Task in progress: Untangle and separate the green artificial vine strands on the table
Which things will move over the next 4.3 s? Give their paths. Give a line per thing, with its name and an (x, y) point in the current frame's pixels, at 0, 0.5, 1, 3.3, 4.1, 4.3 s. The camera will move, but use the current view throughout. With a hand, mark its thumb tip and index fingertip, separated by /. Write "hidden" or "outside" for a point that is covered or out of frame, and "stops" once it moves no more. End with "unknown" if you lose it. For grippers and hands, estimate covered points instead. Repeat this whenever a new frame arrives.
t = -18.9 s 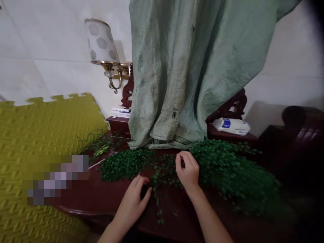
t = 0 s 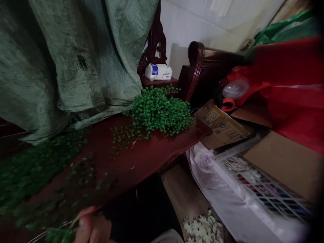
green artificial vine strand: hidden hidden (51, 227) (66, 218) (77, 213) (80, 209)

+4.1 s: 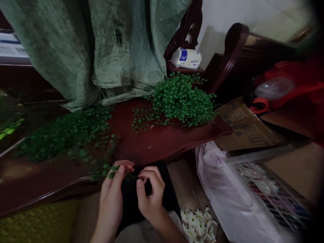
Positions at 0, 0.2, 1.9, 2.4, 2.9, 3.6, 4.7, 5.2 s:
green artificial vine strand: (106, 169) (110, 166) (107, 164) (107, 170) (107, 165) (110, 164) (110, 162) (101, 163)
left hand: (123, 165)/(128, 169) (129, 167)/(136, 169) (126, 162)/(131, 172) (128, 163)/(131, 172) (125, 161)/(132, 164) (121, 167)/(134, 161) (132, 168)/(130, 166) (123, 160)/(125, 162)
right hand: (140, 180)/(138, 177) (136, 189)/(134, 185) unknown

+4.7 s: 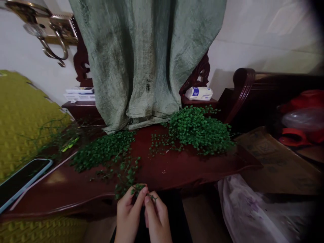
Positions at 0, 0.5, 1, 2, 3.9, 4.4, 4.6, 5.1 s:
green artificial vine strand: (131, 181) (124, 181) (125, 183) (133, 178) (129, 172) stops
left hand: (147, 191)/(146, 188) (141, 180)/(142, 183) (143, 183)/(142, 190) (147, 197)/(147, 191) (133, 184)/(134, 187) stops

